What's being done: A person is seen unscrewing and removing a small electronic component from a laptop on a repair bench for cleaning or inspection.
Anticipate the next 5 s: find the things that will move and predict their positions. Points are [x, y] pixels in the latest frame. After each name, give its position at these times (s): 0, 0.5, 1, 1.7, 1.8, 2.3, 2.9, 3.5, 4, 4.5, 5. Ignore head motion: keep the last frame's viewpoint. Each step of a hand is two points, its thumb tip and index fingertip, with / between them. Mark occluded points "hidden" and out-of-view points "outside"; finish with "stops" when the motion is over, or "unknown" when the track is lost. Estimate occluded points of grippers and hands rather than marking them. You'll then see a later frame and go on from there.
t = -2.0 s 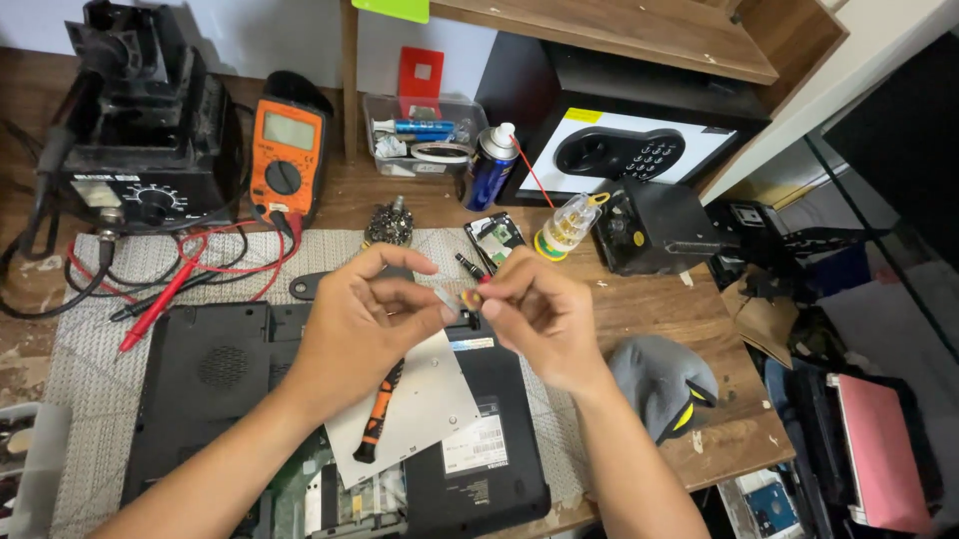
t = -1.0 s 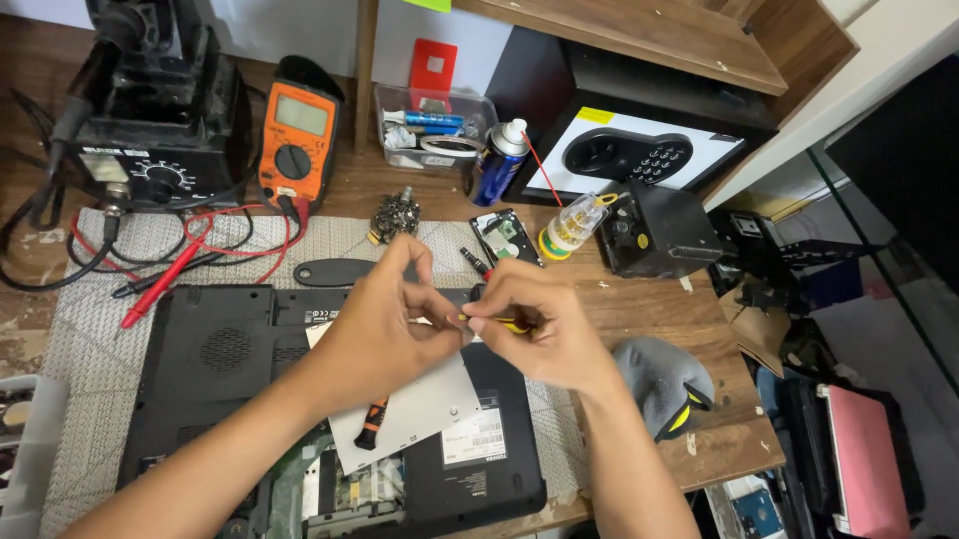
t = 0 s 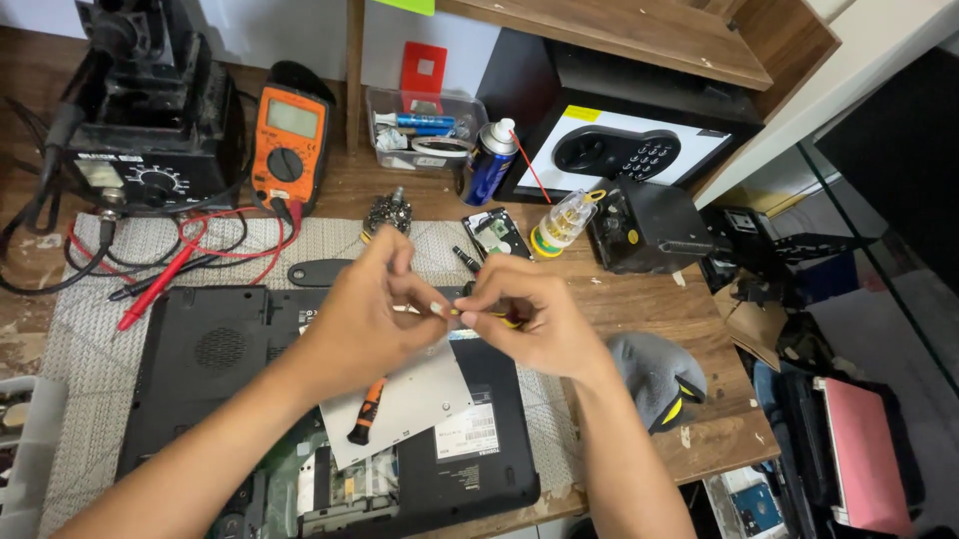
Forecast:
small metal bracket: [441, 310] [431, 290] [433, 298] [426, 304] [424, 302] [438, 322] [416, 293] [433, 306] [429, 308] [475, 301] hidden
yellow utility knife: [498, 319] [505, 239] [461, 305] [496, 292] [492, 281] [456, 303] [546, 389] stops
left hand: [448, 325]/[408, 274] [436, 301]/[389, 263] [431, 302]/[389, 273] [431, 322]/[418, 276] [429, 319]/[429, 288] [436, 342]/[426, 266] [419, 298]/[439, 300] [431, 319]/[420, 274] [440, 326]/[443, 271] [423, 337]/[396, 308] [434, 322]/[434, 313]
right hand: [462, 314]/[461, 314] [520, 247]/[516, 223] [471, 297]/[456, 290] [491, 271]/[477, 257] [489, 274]/[480, 259] [440, 297]/[437, 286] [499, 282]/[494, 283] [445, 316]/[449, 285] [437, 313]/[434, 306] [474, 290]/[474, 290] [450, 326]/[449, 330]

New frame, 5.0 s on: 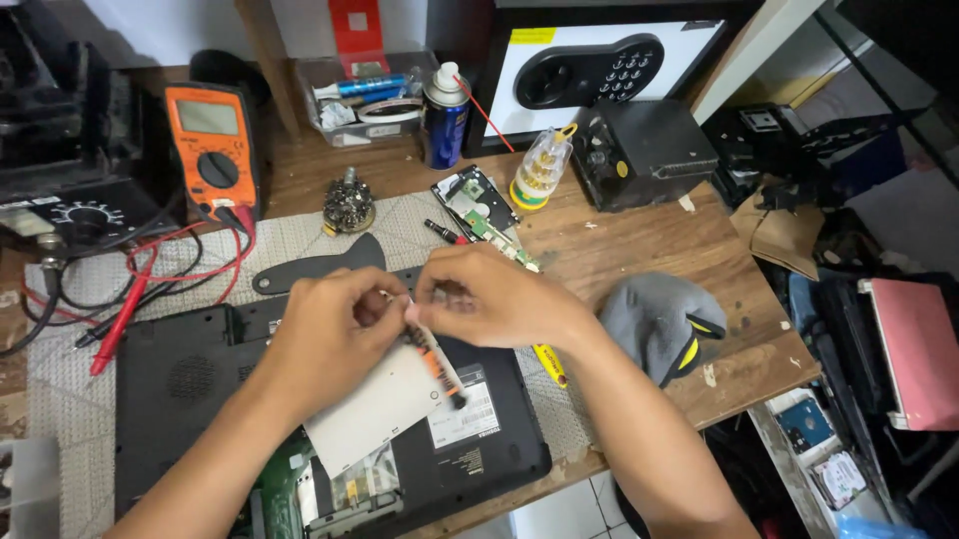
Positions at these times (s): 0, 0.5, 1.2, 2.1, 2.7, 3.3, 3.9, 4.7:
silver optical drive: [366, 389] [368, 382] [391, 355] [363, 363] [377, 373] [392, 374] [393, 366] [372, 365]
orange and black screwdriver: [433, 362] [480, 312] [448, 352] stops
small metal bracket: hidden hidden hidden [438, 305] [412, 347] [416, 325] [425, 321] [389, 311]
left hand: [404, 308]/[404, 297] [453, 415]/[427, 247] [415, 427]/[420, 253] [395, 439]/[386, 252] [403, 451]/[402, 273] [405, 445]/[404, 323] [407, 439]/[429, 357] [382, 438]/[387, 364]
right hand: [417, 311]/[419, 315] [435, 305]/[484, 316] [448, 276]/[433, 289] [445, 309]/[444, 290] [429, 336]/[433, 339] [428, 314]/[423, 327] [440, 301]/[427, 326] [395, 310]/[392, 304]

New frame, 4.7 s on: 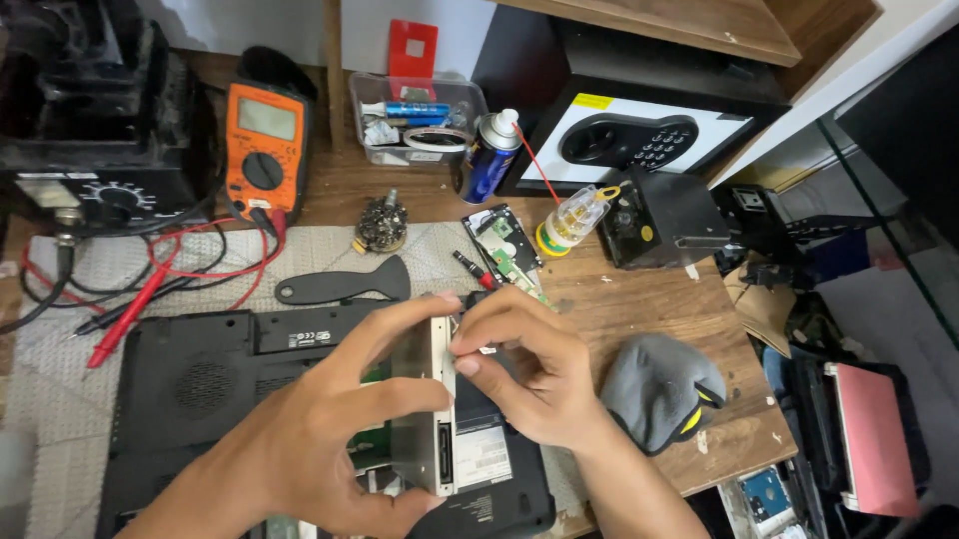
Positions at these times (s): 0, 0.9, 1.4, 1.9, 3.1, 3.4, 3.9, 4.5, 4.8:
silver optical drive: [426, 407] [413, 419] [416, 418] [415, 418] [406, 403] [391, 358] [349, 334] [380, 352] [386, 340]
left hand: [443, 491]/[454, 413] [433, 501]/[431, 417] [431, 507]/[432, 421] [432, 503]/[435, 418] [412, 486]/[423, 399] [364, 438]/[404, 347] [356, 310]/[338, 300] [361, 362]/[341, 376] [368, 359]/[345, 373]
right hand: [462, 356]/[457, 349] [451, 359]/[445, 348] [454, 358]/[448, 348] [452, 363]/[447, 356] [439, 368]/[431, 346] [429, 320]/[424, 303] [391, 329]/[388, 260] [425, 348]/[425, 340] [445, 332]/[436, 333]

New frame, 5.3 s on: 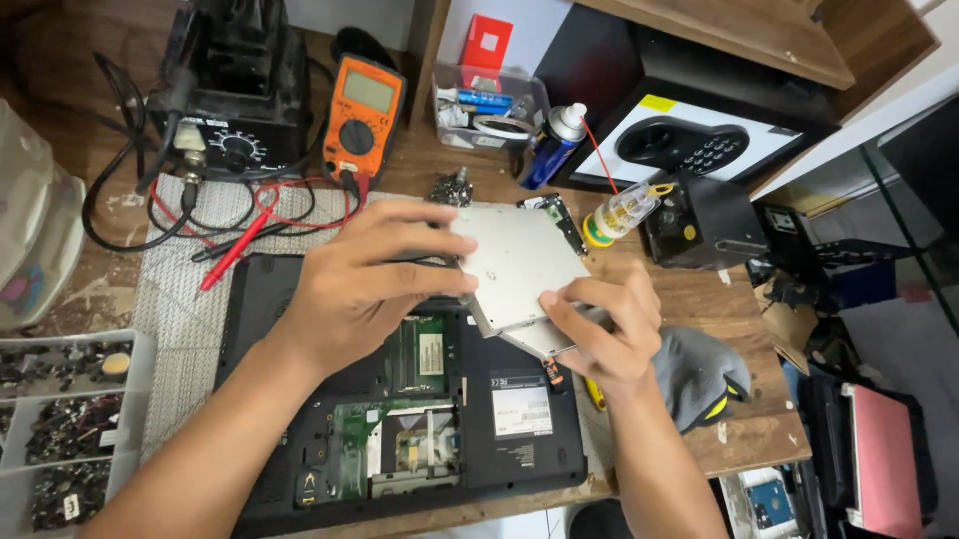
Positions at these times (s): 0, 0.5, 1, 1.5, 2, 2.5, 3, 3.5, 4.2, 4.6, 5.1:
silver optical drive: [520, 273] [524, 277] [523, 276] [532, 262] [529, 262] [514, 286] [487, 329] [504, 345] [498, 346] [503, 355] [505, 356]
small metal bracket: hidden hidden hidden [468, 282] [469, 284] [484, 292] [502, 318] [519, 341] [516, 349] stops
left hand: [456, 270]/[471, 286] [452, 286]/[436, 261] [441, 271]/[458, 273] [468, 272]/[467, 259] [475, 277]/[470, 261] [473, 296]/[486, 304] [467, 322]/[486, 307] [515, 365]/[520, 344] [515, 368]/[508, 336] [519, 376]/[489, 367] [520, 375]/[497, 362]
right hand: [551, 325]/[538, 306] [542, 311]/[541, 330] [543, 308]/[543, 329] [554, 314]/[550, 310] [553, 324]/[549, 311] [547, 326]/[555, 306] [493, 351]/[529, 336] [524, 360]/[527, 347] [558, 342]/[559, 337] [535, 355]/[535, 350] [536, 356]/[538, 354]

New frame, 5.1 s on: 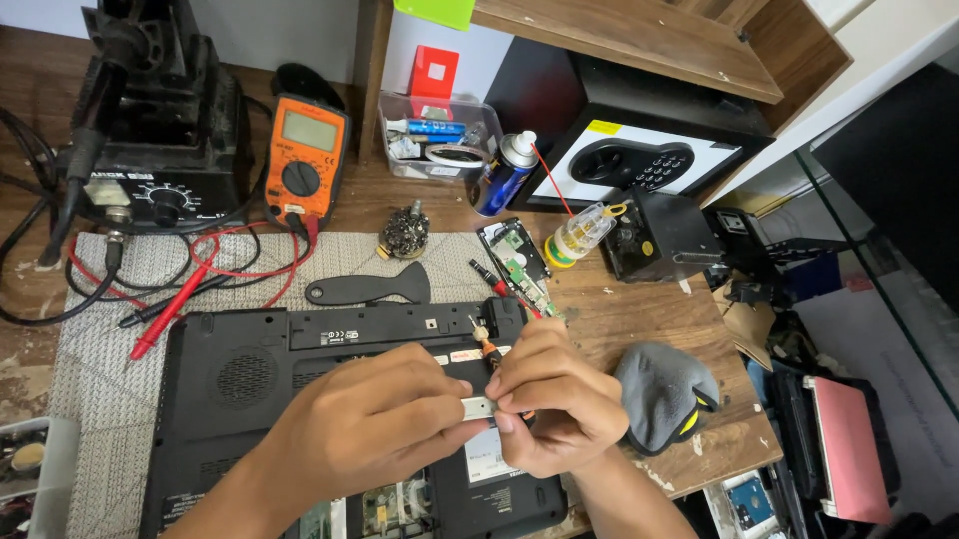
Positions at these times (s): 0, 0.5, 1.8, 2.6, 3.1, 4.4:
silver optical drive: [465, 410] [468, 408] [475, 400] [443, 390] [448, 393] [449, 399]
orange and black screwdriver: [489, 349] [489, 349] [564, 342] [532, 338] [526, 337] [548, 346]
small metal bracket: [478, 407] [485, 405] [478, 395] [468, 371] [468, 373] [464, 381]
left hand: [483, 429]/[456, 418] [481, 424]/[477, 410] [470, 416]/[463, 404] [449, 365]/[419, 372] [458, 363]/[429, 319] [453, 357]/[467, 338]
right hand: [497, 409]/[500, 404] [500, 408]/[502, 404] [530, 346]/[562, 335] [495, 348]/[522, 342] [499, 342]/[505, 336] [525, 348]/[533, 347]

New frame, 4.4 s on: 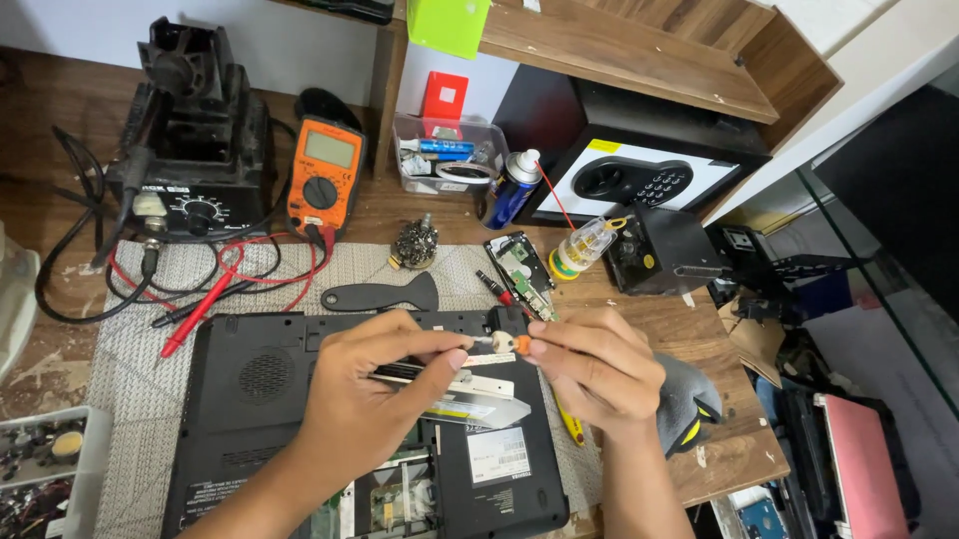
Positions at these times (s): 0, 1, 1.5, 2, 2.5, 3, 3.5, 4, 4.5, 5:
silver optical drive: [453, 395] [455, 399] [454, 395] [449, 393] [443, 402] [460, 409] [470, 405] [471, 403] [478, 409] [478, 414]
orange and black screwdriver: [547, 349] [556, 369] [552, 363] [561, 367] [546, 377] [551, 391] [551, 390] [549, 389] [567, 353] [577, 328]
small metal bracket: [468, 379] [470, 383] [471, 379] [474, 372] [466, 386] [481, 400] [484, 399] [483, 398] [487, 397] hidden
left hand: [457, 355]/[470, 339] [459, 360]/[474, 337] [458, 358]/[475, 335] [461, 354]/[464, 321] [473, 414]/[464, 382] [487, 420]/[462, 409] [484, 416]/[463, 412] [484, 413]/[466, 411] [482, 418]/[467, 415] [483, 404]/[477, 401]
right hand: [525, 351]/[532, 348] [540, 371]/[526, 364] [536, 376]/[527, 363] [504, 390]/[505, 363] [484, 387]/[487, 384] [494, 400]/[498, 394] [494, 399]/[501, 394] [494, 399]/[499, 392] [592, 359]/[519, 359] [569, 340]/[576, 323]

